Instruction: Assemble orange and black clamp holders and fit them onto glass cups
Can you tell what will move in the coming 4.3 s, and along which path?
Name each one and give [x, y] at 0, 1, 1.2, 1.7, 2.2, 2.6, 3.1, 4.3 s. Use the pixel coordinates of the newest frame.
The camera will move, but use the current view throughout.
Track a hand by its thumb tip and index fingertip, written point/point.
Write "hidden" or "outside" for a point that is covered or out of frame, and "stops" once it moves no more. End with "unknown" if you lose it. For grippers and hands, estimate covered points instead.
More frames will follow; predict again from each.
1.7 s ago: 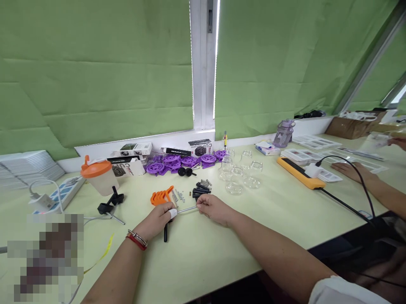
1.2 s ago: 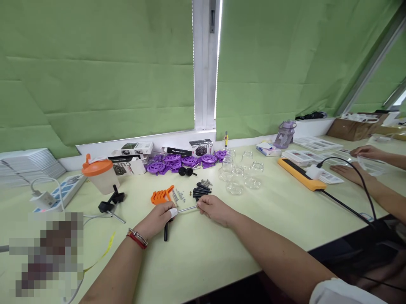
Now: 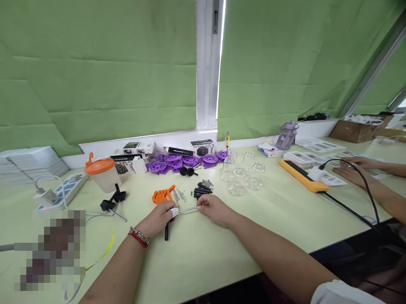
black clamp knob with metal rod: [171, 215] [171, 215] [168, 212] [166, 201] [199, 166] [198, 170] stops
black clamp knob with metal rod: [119, 196] [119, 196] [119, 196] [119, 196] [119, 196] [118, 196] [134, 191] [171, 179]
left hand: [179, 210]/[175, 217] [178, 209]/[175, 217] [175, 204]/[174, 213] [166, 193]/[169, 194] [134, 199]/[126, 197] [133, 209]/[132, 202] [138, 208]/[136, 204] [178, 206]/[176, 205]
right hand: [197, 208]/[198, 208] [198, 207]/[200, 212] [197, 203]/[200, 210] [174, 212]/[178, 212] [202, 171]/[203, 173] [203, 175]/[205, 174] [201, 173]/[205, 174] [180, 195]/[179, 203]

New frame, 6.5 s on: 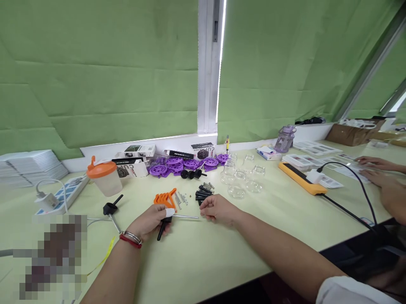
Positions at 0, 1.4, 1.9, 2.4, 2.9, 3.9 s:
black clamp knob with metal rod: [166, 220] [174, 221] stops
left hand: [176, 211]/[172, 215] [183, 215]/[179, 225] stops
right hand: [201, 214]/[201, 210] [202, 210]/[203, 209] [202, 208]/[203, 210] [202, 207]/[205, 211] [201, 206]/[206, 213] [199, 201]/[204, 210]

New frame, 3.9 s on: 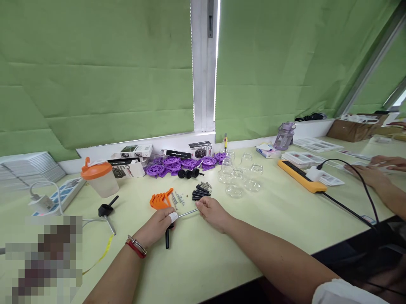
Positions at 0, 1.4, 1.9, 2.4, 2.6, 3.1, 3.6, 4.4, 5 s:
right hand: [195, 201]/[200, 210] [195, 205]/[200, 212] [196, 207]/[199, 210] [197, 206]/[198, 208] [197, 206]/[200, 211] [197, 207]/[198, 208] [196, 205]/[201, 213] [197, 210]/[199, 210] [195, 205]/[200, 214]

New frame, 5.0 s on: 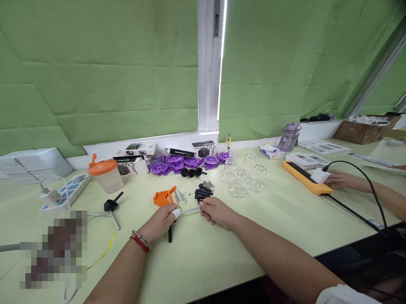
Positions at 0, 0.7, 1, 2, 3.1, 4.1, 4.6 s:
black clamp knob with metal rod: [173, 215] [173, 216] [173, 216] [169, 209] [201, 169] [195, 173] [195, 173]
black clamp knob with metal rod: [111, 206] [111, 206] [111, 206] [111, 206] [108, 203] [127, 202] [130, 198]
left hand: [180, 211]/[175, 218] [179, 212]/[176, 219] [179, 212]/[175, 219] [174, 199]/[173, 207] [130, 198]/[119, 197] [135, 207]/[133, 195] [137, 198]/[133, 193]
right hand: [198, 203]/[203, 212] [200, 210]/[201, 210] [201, 210]/[201, 211] [177, 225]/[180, 227] [208, 176]/[208, 175] [197, 177]/[197, 176] [175, 198]/[172, 199]

